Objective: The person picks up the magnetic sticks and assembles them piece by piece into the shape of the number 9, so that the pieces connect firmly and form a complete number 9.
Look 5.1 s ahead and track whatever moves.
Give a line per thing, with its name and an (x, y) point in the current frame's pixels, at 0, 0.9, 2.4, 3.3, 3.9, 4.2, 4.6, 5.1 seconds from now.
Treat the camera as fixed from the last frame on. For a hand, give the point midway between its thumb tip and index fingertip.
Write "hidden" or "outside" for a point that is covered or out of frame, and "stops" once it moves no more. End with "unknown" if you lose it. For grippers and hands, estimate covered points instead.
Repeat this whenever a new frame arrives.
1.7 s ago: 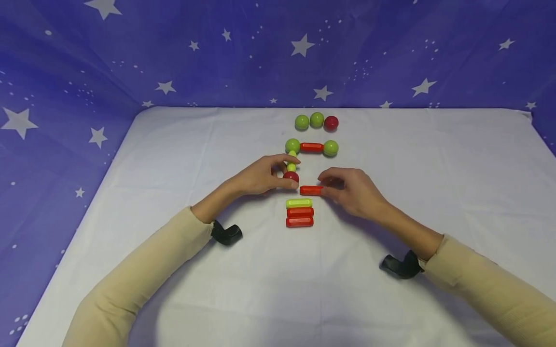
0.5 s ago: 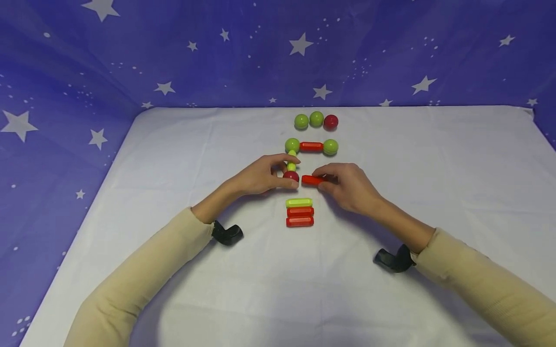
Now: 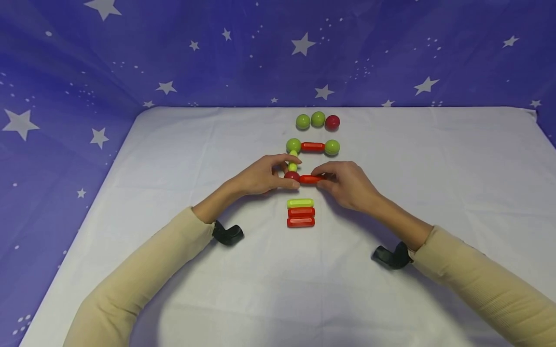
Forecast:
red magnetic ball: (332, 122) (332, 122) (331, 123) (332, 124) (334, 122) (334, 126) (333, 139) (332, 155)
right hand: (314, 182) (314, 183) (335, 119) (332, 121) (333, 120) (333, 124) (331, 138) (330, 154)

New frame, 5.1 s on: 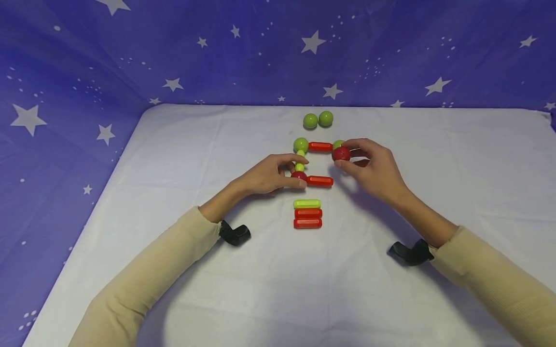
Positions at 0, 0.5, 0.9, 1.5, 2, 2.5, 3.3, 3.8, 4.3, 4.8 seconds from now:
red magnetic ball: (341, 155) (345, 170) (342, 179) stops
right hand: (339, 155) (342, 171) (339, 180) (338, 184) (339, 182) (339, 183) (345, 180) (324, 201) (309, 204) (310, 205)

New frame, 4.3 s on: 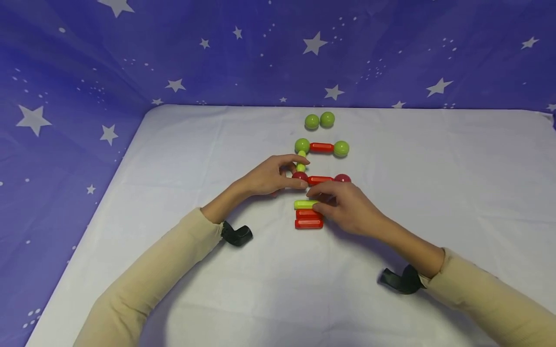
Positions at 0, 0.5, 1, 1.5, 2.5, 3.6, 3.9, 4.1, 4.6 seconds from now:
yellow-green magnetic stick: (308, 204) (308, 205) (330, 207) (336, 207) (345, 197) (348, 161) (347, 158) stops
right hand: (310, 204) (311, 206) (334, 208) (335, 210) (343, 201) (347, 164) (345, 158) stops

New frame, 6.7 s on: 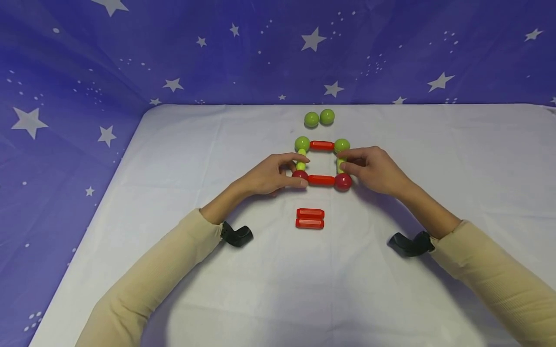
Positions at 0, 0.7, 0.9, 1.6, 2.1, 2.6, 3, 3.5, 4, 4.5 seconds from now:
red magnetic stick: (310, 213) (310, 213) (310, 213) (310, 213) (310, 213) (310, 213) (310, 213) (316, 214) (340, 218) (342, 218)
right hand: (340, 163) (340, 163) (340, 163) (346, 168) (341, 182) (319, 207) (313, 212) (319, 213) (342, 218) (339, 219)

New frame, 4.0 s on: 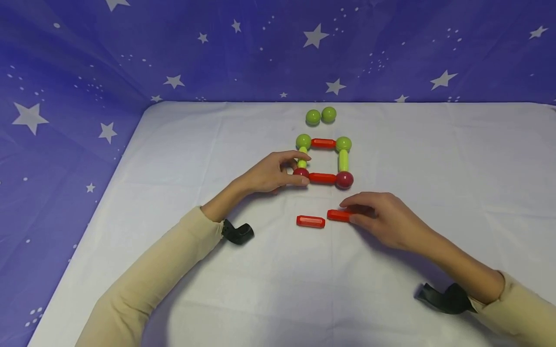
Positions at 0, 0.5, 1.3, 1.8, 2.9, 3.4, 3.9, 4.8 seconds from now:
red magnetic stick: (341, 216) (343, 217) (343, 212) (346, 212) (347, 208) (346, 201) stops
right hand: (344, 216) (340, 217) (337, 213) (340, 211) (342, 211) (341, 201) stops

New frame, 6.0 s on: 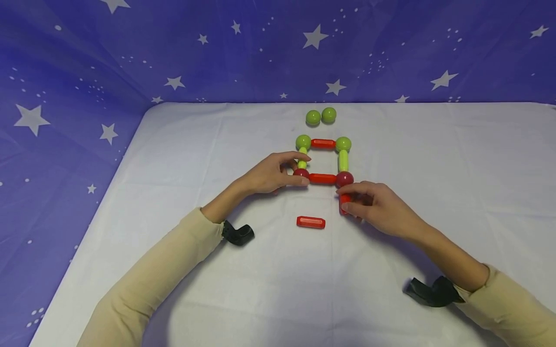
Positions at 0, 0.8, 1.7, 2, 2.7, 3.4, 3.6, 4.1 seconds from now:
right hand: (339, 203) (359, 160) (331, 114) (325, 112) (329, 114) (331, 118) stops

